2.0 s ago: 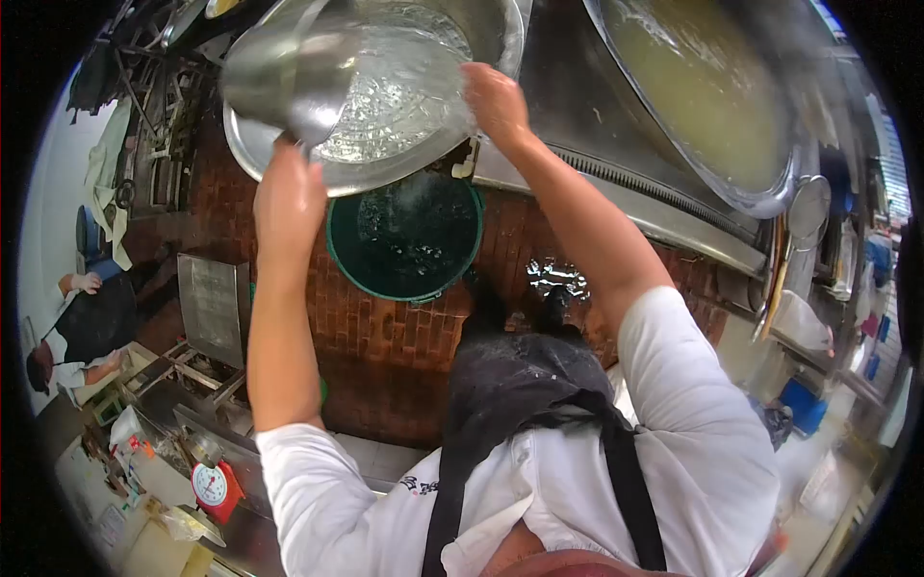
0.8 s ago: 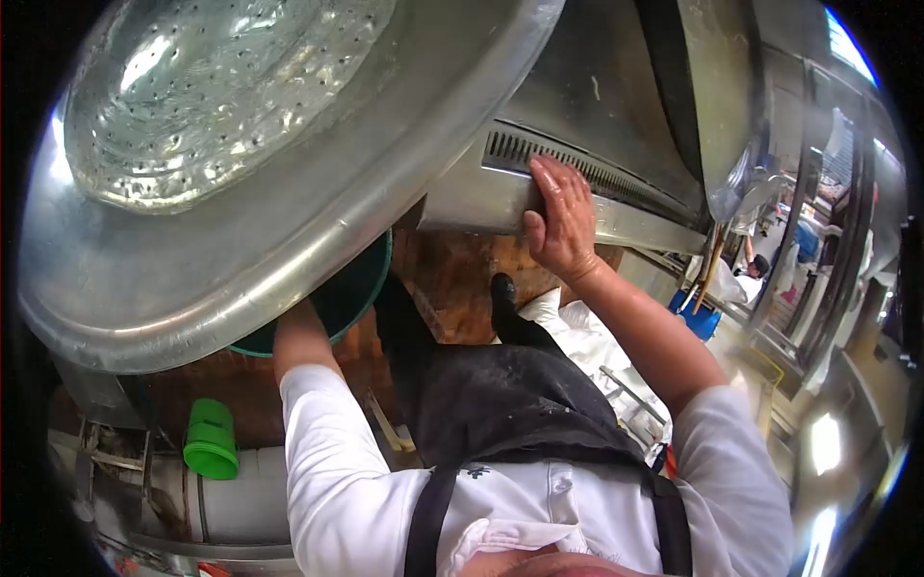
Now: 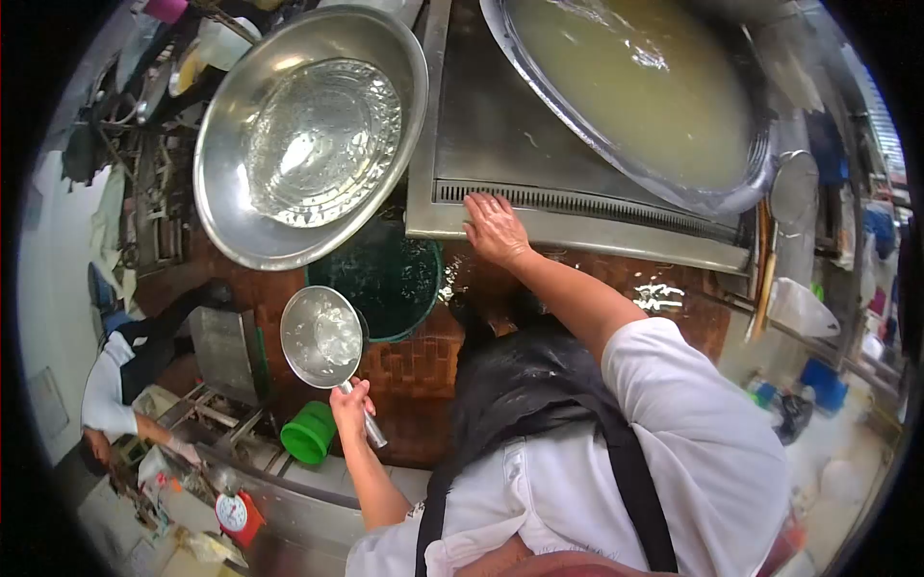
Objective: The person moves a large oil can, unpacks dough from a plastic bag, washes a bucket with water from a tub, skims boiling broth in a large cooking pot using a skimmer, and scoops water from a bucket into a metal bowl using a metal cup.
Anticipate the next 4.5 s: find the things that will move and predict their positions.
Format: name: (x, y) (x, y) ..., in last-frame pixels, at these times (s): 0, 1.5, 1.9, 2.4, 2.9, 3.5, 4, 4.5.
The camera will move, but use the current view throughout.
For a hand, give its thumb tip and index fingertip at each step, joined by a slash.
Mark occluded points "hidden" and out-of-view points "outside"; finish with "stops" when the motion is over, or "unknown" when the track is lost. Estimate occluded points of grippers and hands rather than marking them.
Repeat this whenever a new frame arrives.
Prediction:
metal cup with long handle: (321, 336) (397, 125) (423, 145) (418, 153) (262, 304) (356, 281) (407, 261) (373, 286)
left hand: (365, 382)/(356, 381) (398, 191)/(374, 215) (422, 211)/(391, 219) (427, 237)/(402, 230) (325, 344)/(302, 341) (375, 295)/(365, 298) (409, 289)/(406, 287) (376, 332)/(372, 327)
right hand: (467, 225)/(469, 197) (502, 246)/(488, 207) (501, 245)/(487, 207) (490, 243)/(486, 201) (464, 241)/(444, 215) (487, 246)/(480, 202) stops

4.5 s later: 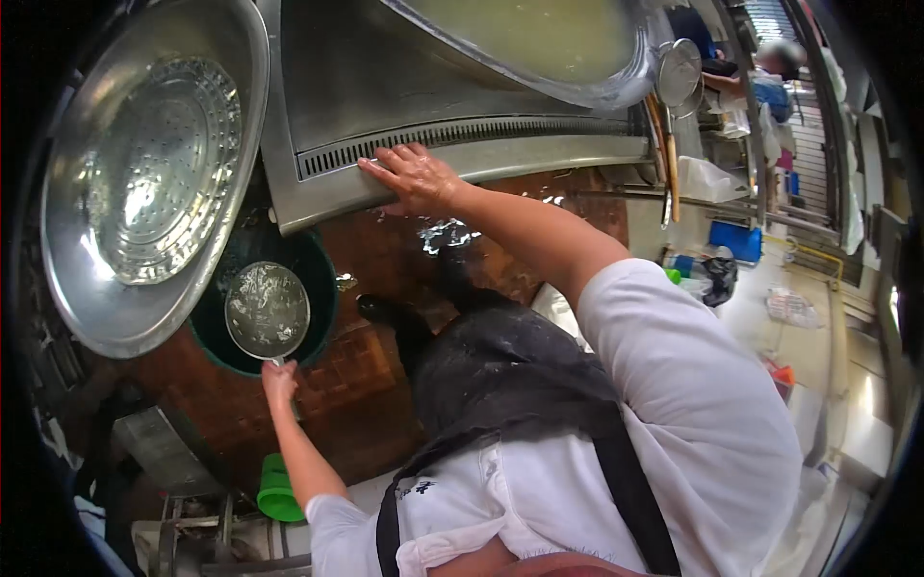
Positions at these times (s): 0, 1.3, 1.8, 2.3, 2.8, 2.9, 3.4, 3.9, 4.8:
metal cup with long handle: (267, 310) (633, 13) outside outside (505, 157) (485, 171) (500, 195) (802, 127) hidden
left hand: (293, 362)/(286, 357) (615, 63)/(611, 60) (585, 27)/(575, 4) (581, 61)/(566, 36) (528, 231)/(516, 244) (507, 232)/(493, 245) (523, 233)/(524, 235) (682, 200)/(666, 168) (606, 248)/(580, 235)
right hand: (388, 208)/(362, 160) (568, 189)/(570, 186) (549, 164)/(543, 170) (551, 172)/(550, 170) (552, 174)/(551, 173) (544, 198)/(544, 193) (559, 303)/(543, 262) (766, 166)/(765, 161) (773, 83)/(769, 81)

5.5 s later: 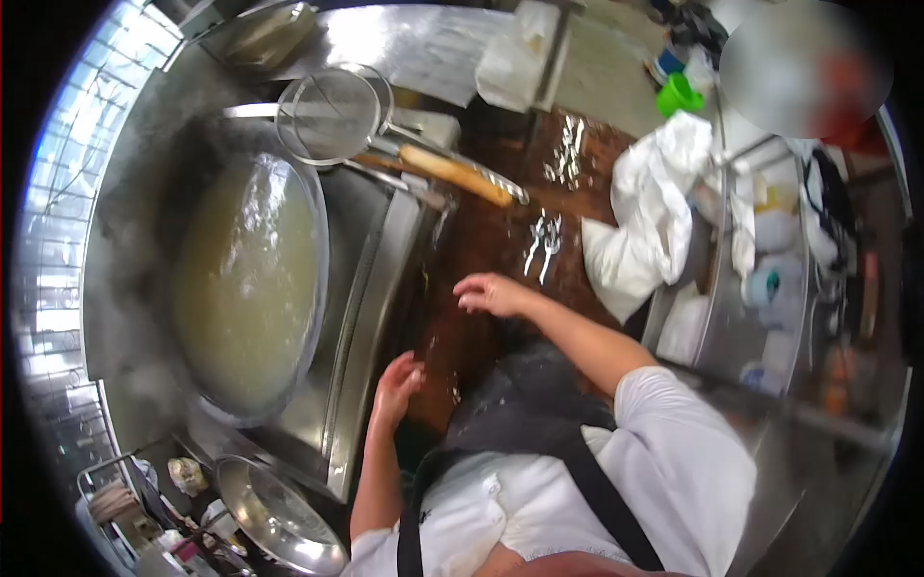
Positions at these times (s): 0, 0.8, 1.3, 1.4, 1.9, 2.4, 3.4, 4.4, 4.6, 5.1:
left hand: (419, 373)/(412, 353) (522, 401)/(519, 394) (526, 405)/(523, 399) (525, 408)/(522, 402) (524, 403)/(522, 399) (530, 406)/(528, 413) (465, 395)/(460, 384) (463, 413)/(452, 404) (474, 440)/(462, 432) (454, 504)/(443, 496)
right hand: (463, 301)/(456, 294) (545, 402)/(539, 397) (544, 406)/(541, 403) (544, 408)/(541, 405) (544, 410)/(542, 406) (539, 412)/(541, 411) (596, 453)/(605, 437) (583, 324)/(572, 305) (549, 322)/(534, 304) (488, 446)/(468, 430)

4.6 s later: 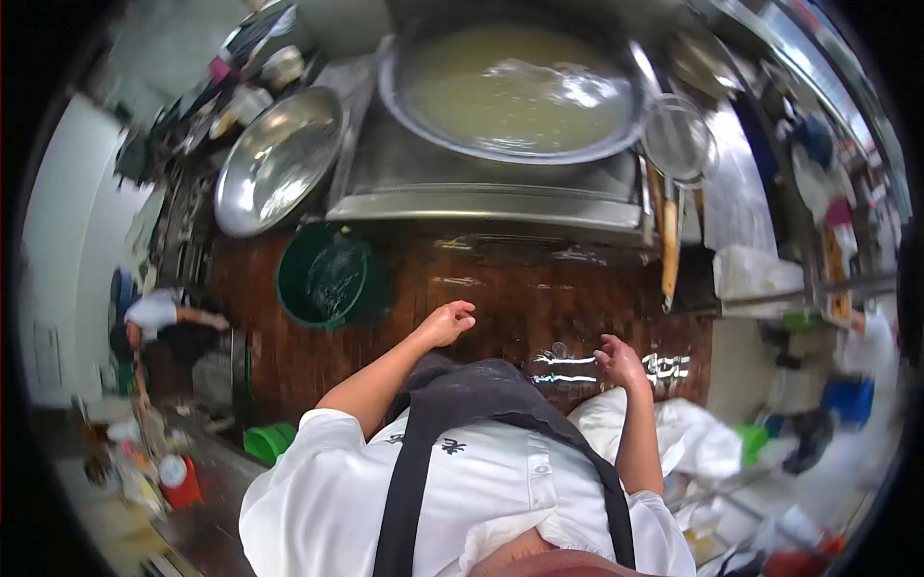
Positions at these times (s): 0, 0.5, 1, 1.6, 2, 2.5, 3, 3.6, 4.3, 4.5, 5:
left hand: (472, 321)/(471, 309) (385, 321)/(386, 310) (349, 292)/(353, 284) (359, 271)/(363, 262) (388, 249)/(389, 237) (374, 251)/(376, 236) (369, 259)/(372, 244) (374, 262)/(379, 246) (359, 277)/(361, 260) stops
right hand: (597, 355)/(605, 338) (489, 331)/(495, 309) (422, 315)/(433, 292) (455, 270)/(458, 248) (487, 250)/(485, 229) (471, 257)/(471, 235) (439, 275)/(444, 255) (447, 282)/(452, 262) (425, 276)/(423, 261) (419, 275)/(419, 260) (427, 272)/(427, 256)

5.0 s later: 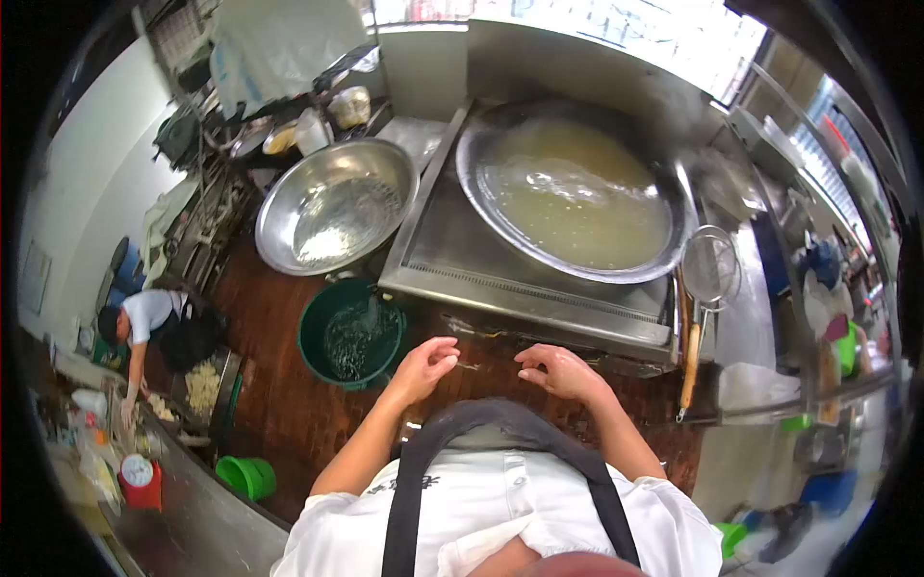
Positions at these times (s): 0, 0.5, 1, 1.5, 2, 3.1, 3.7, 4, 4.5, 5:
right hand: (524, 374)/(523, 359) (527, 375)/(527, 361) (519, 374)/(517, 360) (518, 374)/(518, 359) (521, 377)/(521, 363) (517, 378)/(517, 364) (518, 381)/(518, 367) (518, 381)/(518, 367) (516, 384)/(516, 368) (836, 446)/(783, 420)

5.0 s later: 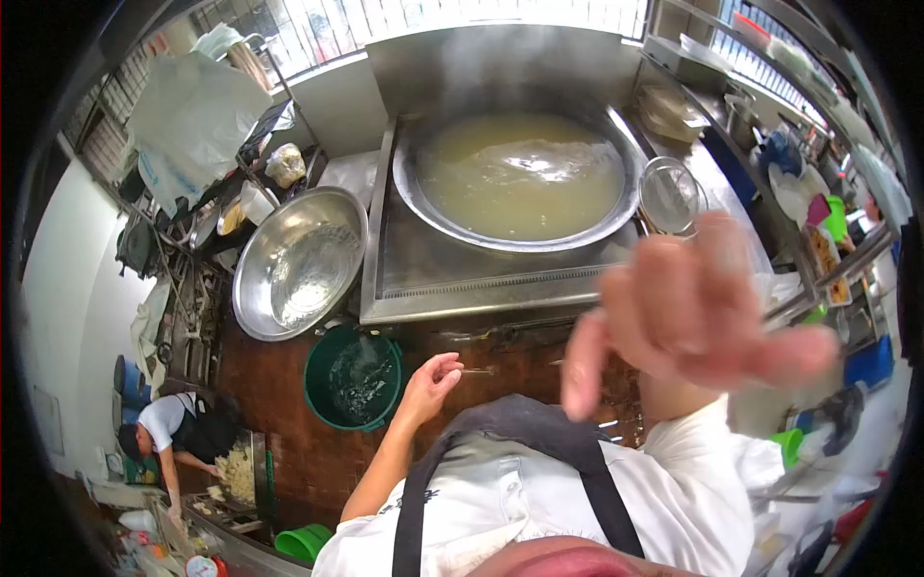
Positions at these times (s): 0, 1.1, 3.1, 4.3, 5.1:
left hand: (457, 373)/(456, 356) (453, 370)/(451, 354) (407, 445)/(406, 440) (433, 439)/(428, 437) (511, 334)/(504, 322)
right hand: (823, 342)/(729, 335) (870, 293)/(790, 407) (605, 411)/(608, 414) (613, 389)/(620, 391) (549, 281)/(540, 282)

